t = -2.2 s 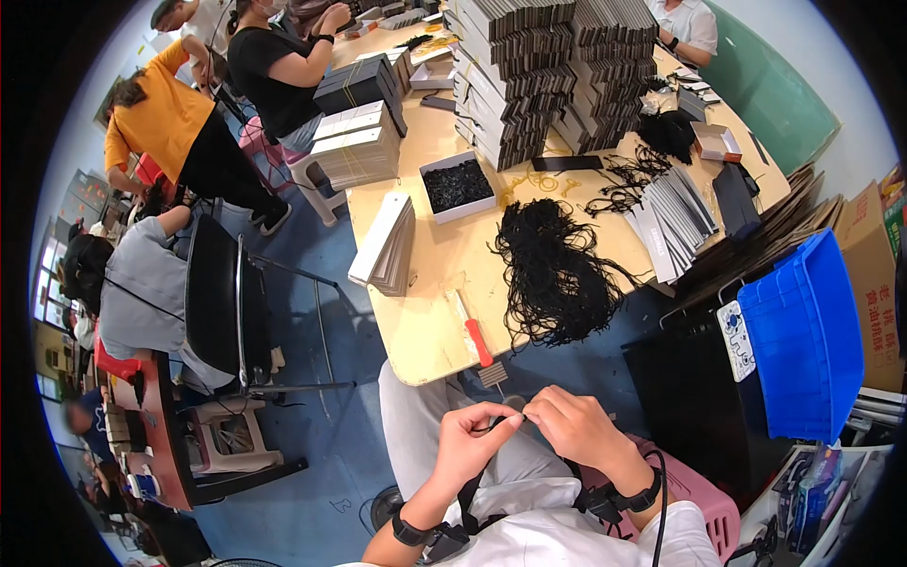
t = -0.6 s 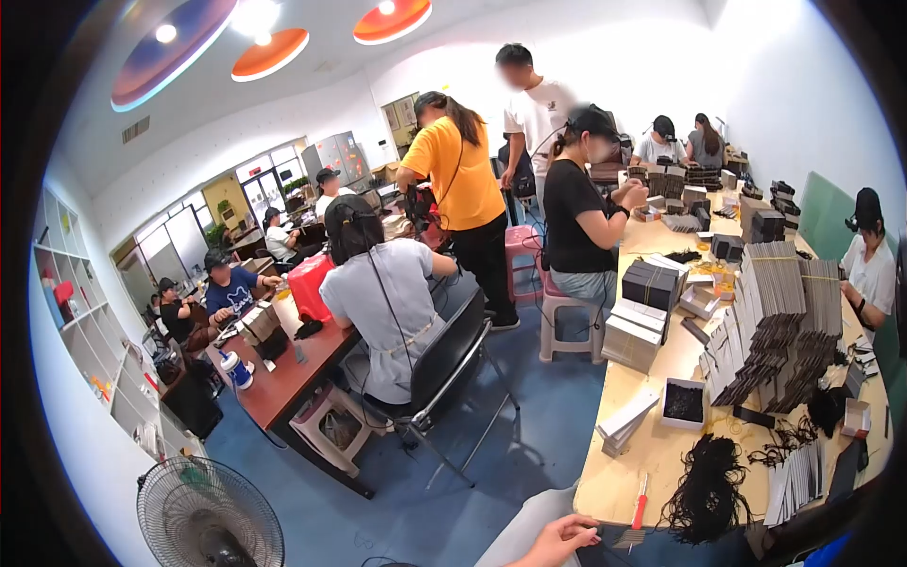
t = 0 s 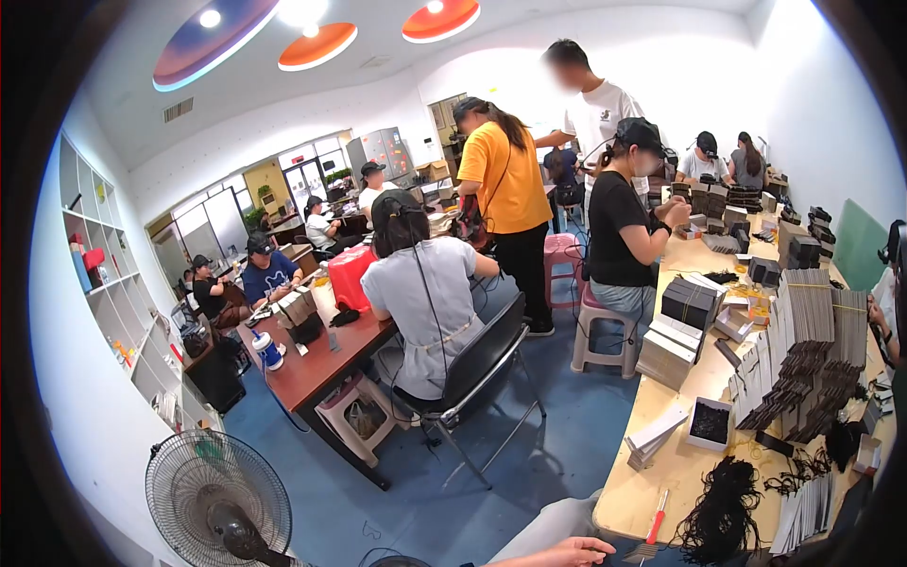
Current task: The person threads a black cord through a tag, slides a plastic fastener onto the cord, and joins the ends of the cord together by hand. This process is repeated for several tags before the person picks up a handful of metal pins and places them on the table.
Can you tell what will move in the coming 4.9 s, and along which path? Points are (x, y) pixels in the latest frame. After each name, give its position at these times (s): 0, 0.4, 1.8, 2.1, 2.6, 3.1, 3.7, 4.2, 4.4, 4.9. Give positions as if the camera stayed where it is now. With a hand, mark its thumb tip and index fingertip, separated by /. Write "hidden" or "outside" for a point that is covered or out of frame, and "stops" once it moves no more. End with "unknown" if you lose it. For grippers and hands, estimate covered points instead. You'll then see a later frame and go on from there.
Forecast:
grey paper tag: hidden hidden outside outside outside outside outside outside outside (749, 499)
black cord with fastener: hidden hidden outside outside outside outside outside (638, 553) (632, 551) (718, 519)

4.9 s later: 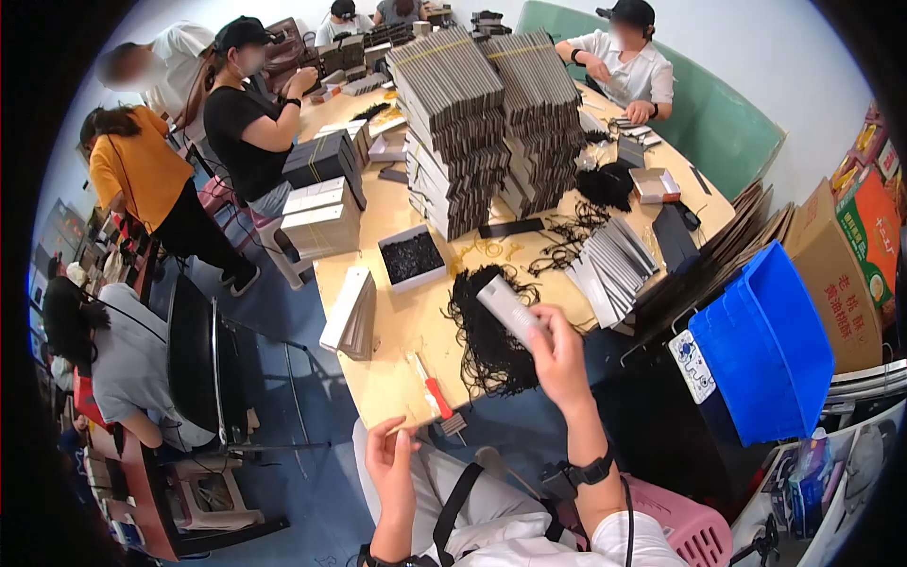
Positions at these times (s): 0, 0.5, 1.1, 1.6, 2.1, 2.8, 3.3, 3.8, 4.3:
grey paper tag: (512, 310) (585, 289) (587, 298) stops
black cord with fastener: (498, 346) (547, 265) hidden hidden hidden hidden hidden hidden hidden
black cord with fastener: hidden hidden hidden (471, 381) (459, 387) (462, 389) (464, 395) (458, 400) (437, 418)
left hand: (403, 430)/(400, 420) (400, 424)/(396, 411) (390, 375)/(375, 348) (393, 372)/(385, 374) (390, 392)/(385, 387) (398, 408)/(396, 402) (399, 407)/(398, 401) (399, 406)/(397, 400) (427, 421)/(417, 414)
right hand: (535, 329)/(536, 316) (594, 308)/(603, 294) (579, 311)/(586, 297) (486, 383)/(476, 380) (460, 379)/(464, 373) (469, 377)/(465, 371) (476, 391)/(467, 381) (469, 393)/(470, 386) (449, 413)/(443, 396)

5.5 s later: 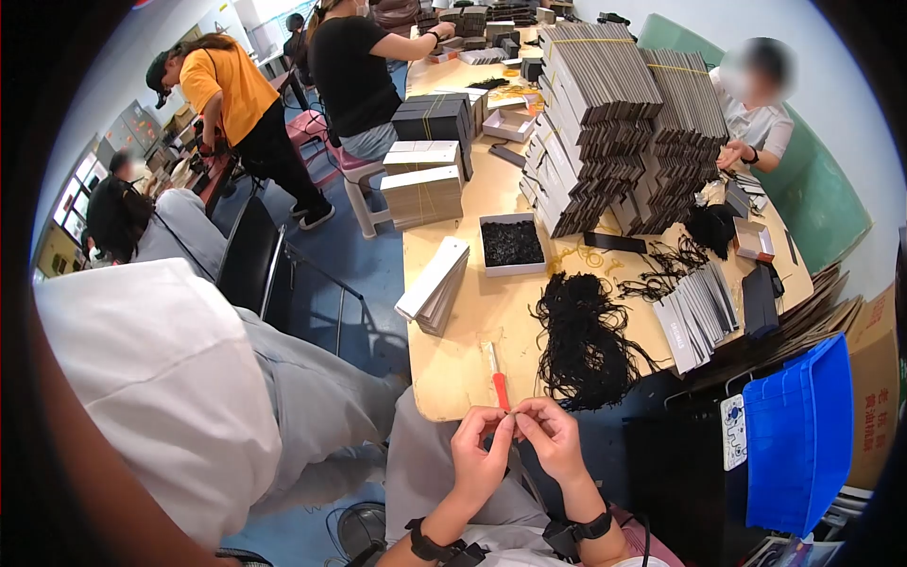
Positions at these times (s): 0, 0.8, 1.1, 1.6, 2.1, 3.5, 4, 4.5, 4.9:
black cord with fastener: (512, 415) (538, 413) (523, 432) (537, 465) (522, 450) (478, 486) (498, 469) (509, 451) (511, 463)
grey paper tag: (516, 442) (554, 441) (543, 462) hidden hidden hidden hidden hidden hidden
left hand: (509, 420)/(506, 417) (471, 426)/(470, 425) (518, 441)/(521, 435) (523, 468)/(527, 466) (513, 464)/(518, 461) (467, 487)/(471, 490) (488, 471)/(491, 473) (499, 453)/(506, 452) (514, 466)/(514, 457)
right hand: (519, 418)/(514, 408) (545, 414)/(547, 414) (532, 443)/(536, 442) (539, 474)/(535, 454) (531, 443)/(532, 439) (484, 482)/(488, 478) (507, 467)/(510, 464) (517, 453)/(520, 452) (527, 457)/(529, 457)

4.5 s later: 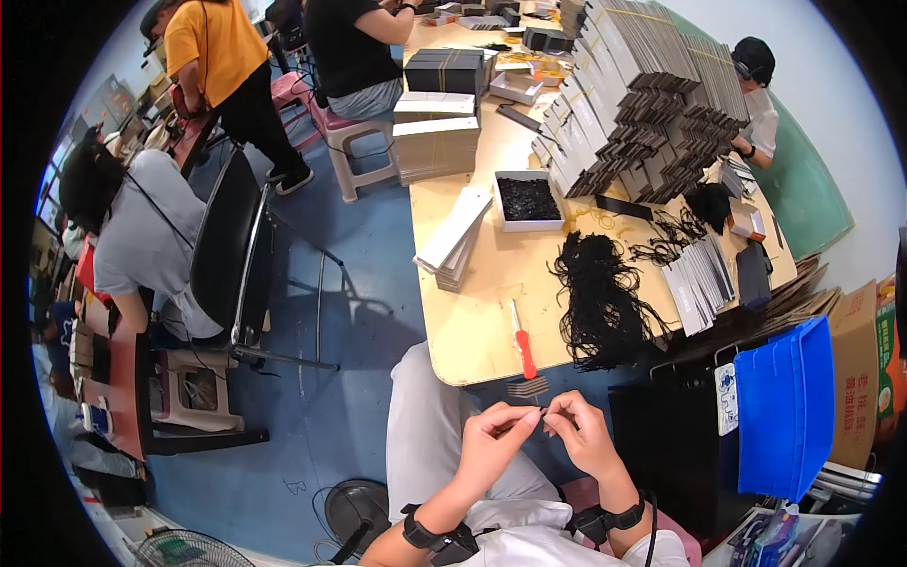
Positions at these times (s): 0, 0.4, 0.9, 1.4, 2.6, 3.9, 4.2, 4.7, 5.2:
black cord with fastener: (543, 412) (545, 425) (542, 432) (545, 435) (545, 415) (552, 421) (550, 421) (552, 421) (561, 421)
left hand: (536, 415)/(541, 413) (549, 428)/(549, 418) (548, 437)/(552, 432) (543, 434)/(548, 433) (549, 420)/(546, 414) (553, 421)/(554, 417) (550, 422)/(551, 419) (554, 424)/(554, 420) (559, 421)/(558, 420)
right hand: (549, 414)/(551, 413) (561, 418)/(561, 418) (557, 429)/(556, 429) (555, 428)/(555, 427) (560, 419)/(564, 412) (570, 423)/(570, 412) (573, 426)/(569, 412) (574, 431)/(569, 413) (581, 423)/(576, 412)

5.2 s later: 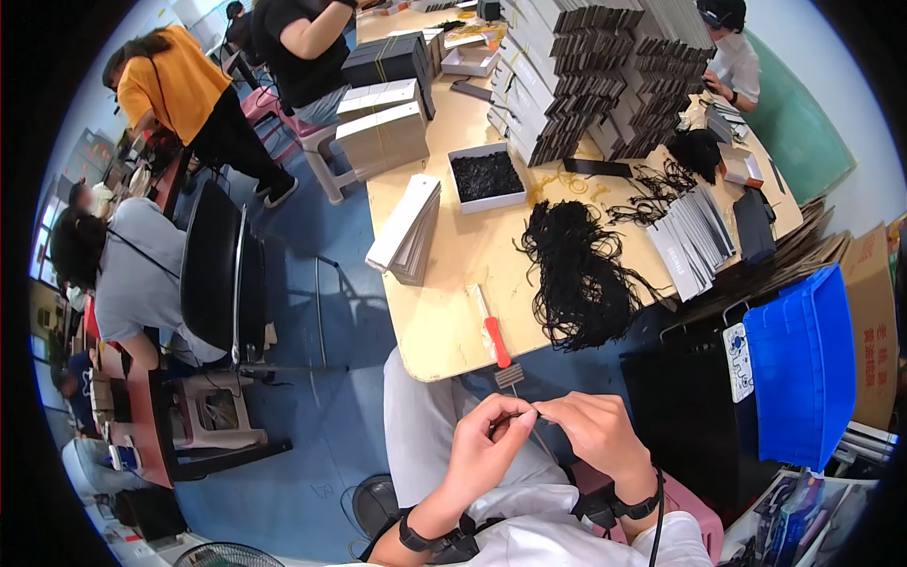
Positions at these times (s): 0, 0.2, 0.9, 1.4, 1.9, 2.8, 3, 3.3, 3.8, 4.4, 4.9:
black cord with fastener: (533, 414) (528, 405) (531, 412) (531, 413) (529, 413) (529, 424) (534, 434) (532, 438) (536, 408) (552, 405) (525, 391)
grey paper tag: (547, 448) (550, 433) (550, 440) (552, 441) (553, 443) (544, 446) (547, 447) (535, 421) (547, 433) (554, 437) (559, 438)
left hand: (530, 415)/(531, 413) (527, 406)/(526, 407) (528, 417)/(527, 415) (532, 414)/(528, 415) (532, 412)/(534, 410) (523, 415)/(520, 405) (528, 423)/(524, 407) (512, 428)/(516, 421) (490, 404)/(491, 401) (502, 408)/(497, 401) (497, 395)/(504, 387)
right hand: (555, 415)/(546, 405) (547, 412)/(541, 399) (547, 415)/(544, 408) (549, 417)/(542, 408) (553, 413)/(548, 403) (538, 430)/(537, 415) (545, 439)/(546, 433) (551, 443)/(551, 440) (581, 403)/(581, 401) (595, 395)/(595, 394) (543, 395)/(540, 392)

